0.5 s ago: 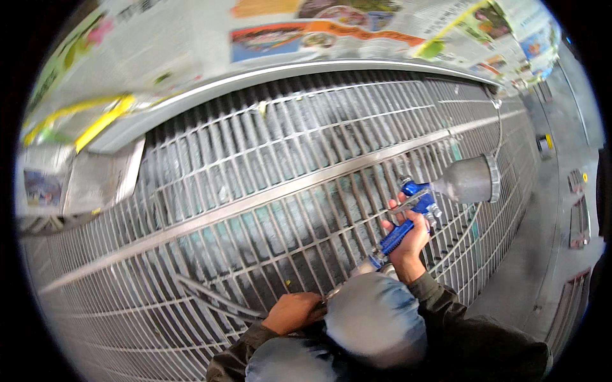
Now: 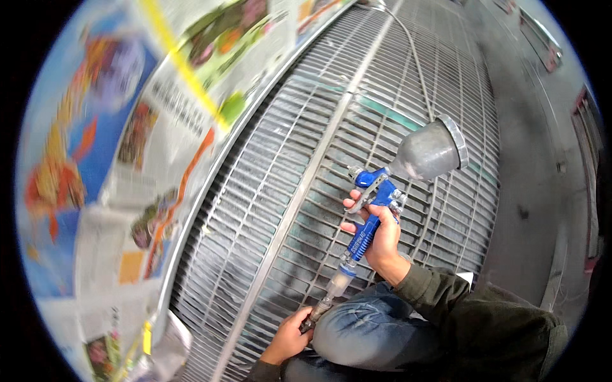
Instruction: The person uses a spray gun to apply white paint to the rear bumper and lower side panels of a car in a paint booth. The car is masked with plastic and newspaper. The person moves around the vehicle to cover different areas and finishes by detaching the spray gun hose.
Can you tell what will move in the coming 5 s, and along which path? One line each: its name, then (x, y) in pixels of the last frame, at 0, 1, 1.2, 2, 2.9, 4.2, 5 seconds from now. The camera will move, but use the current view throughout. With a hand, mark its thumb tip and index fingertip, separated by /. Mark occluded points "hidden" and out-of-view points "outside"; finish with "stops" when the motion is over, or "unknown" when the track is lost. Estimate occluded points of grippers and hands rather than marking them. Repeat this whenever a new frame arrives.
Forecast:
blue spray gun with gray cup: (387, 186) (576, 146) (575, 151) hidden hidden hidden hidden
gray air hose: (421, 81) (440, 167) (434, 161) (412, 163) stops
left hand: (316, 329)/(315, 309) (511, 305)/(493, 297) (490, 282)/(474, 276) unknown
right hand: (373, 208)/(363, 189) (572, 151)/(580, 172) (573, 161)/(579, 173) unknown

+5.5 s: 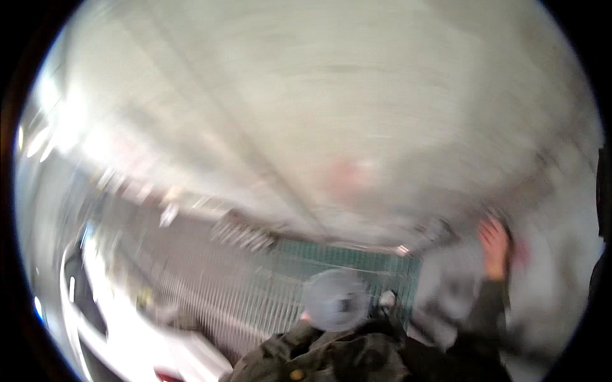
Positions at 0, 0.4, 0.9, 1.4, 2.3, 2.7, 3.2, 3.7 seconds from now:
blue spray gun with gray cup: (337, 302) (373, 309) (398, 313) (405, 306) (412, 288) (413, 284) (419, 288) (426, 292)
metal sliding door bolt: (500, 222) (506, 231) (510, 232) (515, 233) (515, 233) (515, 233) (505, 227) (507, 233)
metal door handle: (435, 230) (435, 230) (435, 230) (435, 230) (442, 240) stops
left hand: (329, 305)/(324, 298) (362, 322)/(356, 318) (377, 319)/(374, 305) (396, 295)/(397, 292) (418, 268)/(416, 264) (413, 262)/(414, 252) (421, 268)/(415, 268) (424, 278)/(421, 270)
right hand: (495, 232)/(489, 219) (511, 224)/(505, 231) (502, 242)/(497, 233) (438, 246)/(434, 248) (435, 239)/(432, 251) (495, 235)/(497, 232) (516, 234)/(510, 238) (434, 251)/(430, 254)

